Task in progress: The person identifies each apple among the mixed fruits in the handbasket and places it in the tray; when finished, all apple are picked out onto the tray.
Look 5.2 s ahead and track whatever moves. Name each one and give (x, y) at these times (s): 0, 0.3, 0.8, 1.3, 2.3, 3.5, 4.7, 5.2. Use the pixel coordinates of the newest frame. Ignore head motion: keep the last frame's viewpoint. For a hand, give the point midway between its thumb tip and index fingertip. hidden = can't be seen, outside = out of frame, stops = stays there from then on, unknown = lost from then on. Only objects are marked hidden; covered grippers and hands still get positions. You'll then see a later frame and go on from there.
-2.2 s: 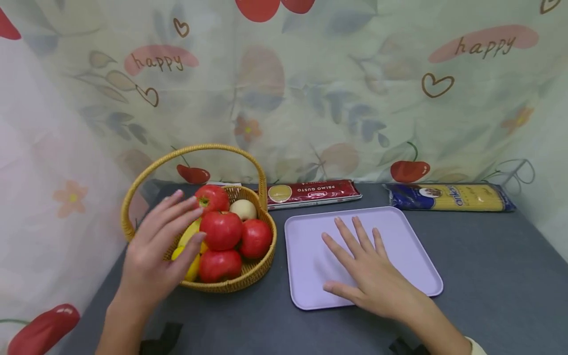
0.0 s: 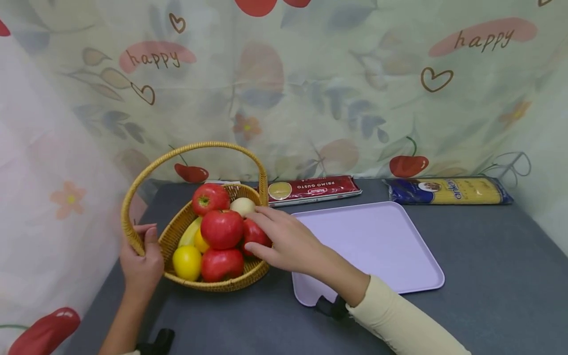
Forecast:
red apple: (222, 229) (222, 229) (220, 228) (230, 229) (266, 219) (303, 218) stops
left hand: (159, 225) (159, 225) (159, 226) (162, 228) (171, 236) (175, 242) stops
right hand: (248, 231) (231, 228) (219, 222) (229, 232) (266, 223) (302, 219) (277, 213) (250, 211)

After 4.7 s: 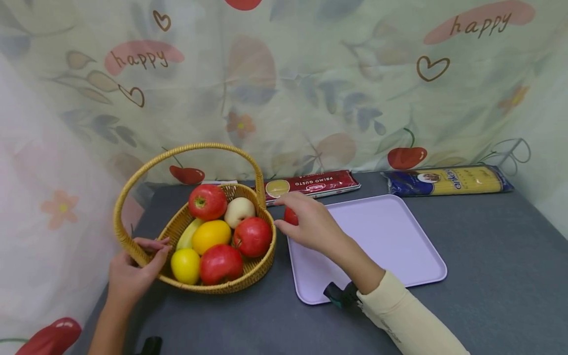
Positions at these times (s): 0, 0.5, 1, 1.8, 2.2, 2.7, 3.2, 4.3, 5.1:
red apple: (208, 202) (208, 202) (208, 202) (206, 202) (206, 201) (207, 201) (208, 202) (217, 219) (245, 220)
right hand: (275, 213) (247, 212) (219, 205) (212, 199) (209, 197) (209, 199) (210, 200) (221, 215) (247, 215)

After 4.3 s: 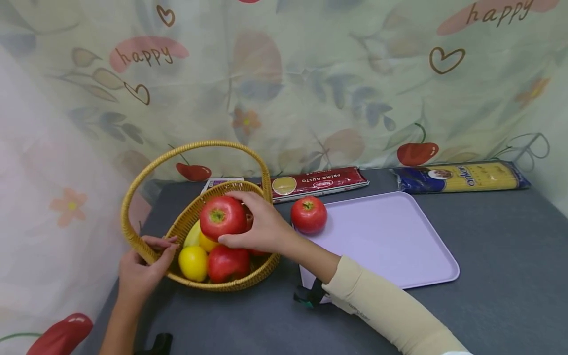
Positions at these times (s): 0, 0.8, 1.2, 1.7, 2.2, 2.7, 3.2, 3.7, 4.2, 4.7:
red apple: (223, 218) (251, 219) (260, 220) (284, 202) (316, 190) (340, 183) (344, 198) (344, 207) stops
right hand: (227, 213) (254, 214) (262, 214) (285, 200) (317, 187) (340, 179) (344, 194) (344, 203) (333, 196) (278, 222)

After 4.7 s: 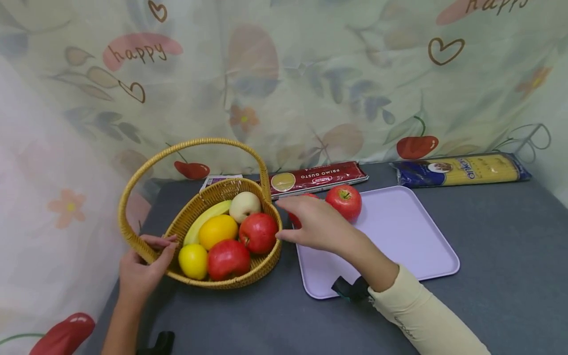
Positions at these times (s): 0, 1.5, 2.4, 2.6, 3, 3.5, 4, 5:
red apple: (258, 233) (251, 229) (251, 229) (257, 229) (265, 230) (276, 238) (288, 237) (353, 182)
right hand: (276, 219) (250, 228) (252, 225) (258, 224) (267, 224) (280, 232) (289, 231) (352, 180)

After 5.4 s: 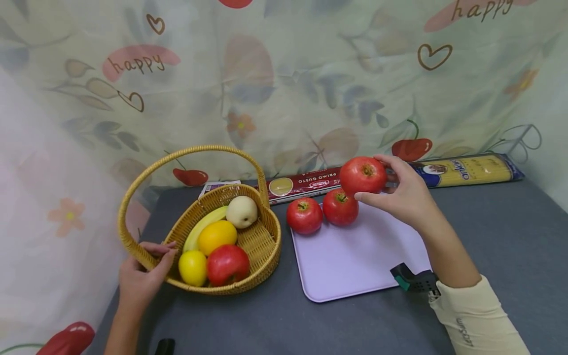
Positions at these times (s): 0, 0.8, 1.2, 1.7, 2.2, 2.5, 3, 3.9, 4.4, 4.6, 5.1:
red apple: (363, 177) (380, 191) (381, 198) stops
red apple: (228, 265) (228, 265) (228, 265) (228, 265) (228, 265) (228, 265) (226, 266) (222, 225) (226, 219) stops
right hand: (363, 176) (377, 188) (379, 192) (369, 188) (276, 236) (235, 265) (227, 270) (225, 213) (226, 215) stops

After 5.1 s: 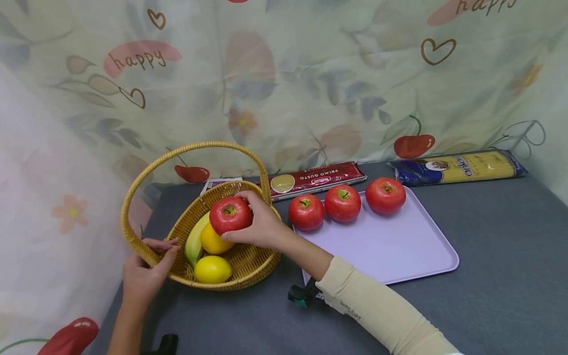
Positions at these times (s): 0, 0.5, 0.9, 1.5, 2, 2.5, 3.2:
red apple: (231, 217) (232, 220) (242, 223) (268, 225) (295, 230) (308, 236) (315, 242)
right hand: (232, 212) (233, 215) (244, 217) (269, 221) (295, 225) (308, 231) (317, 238)

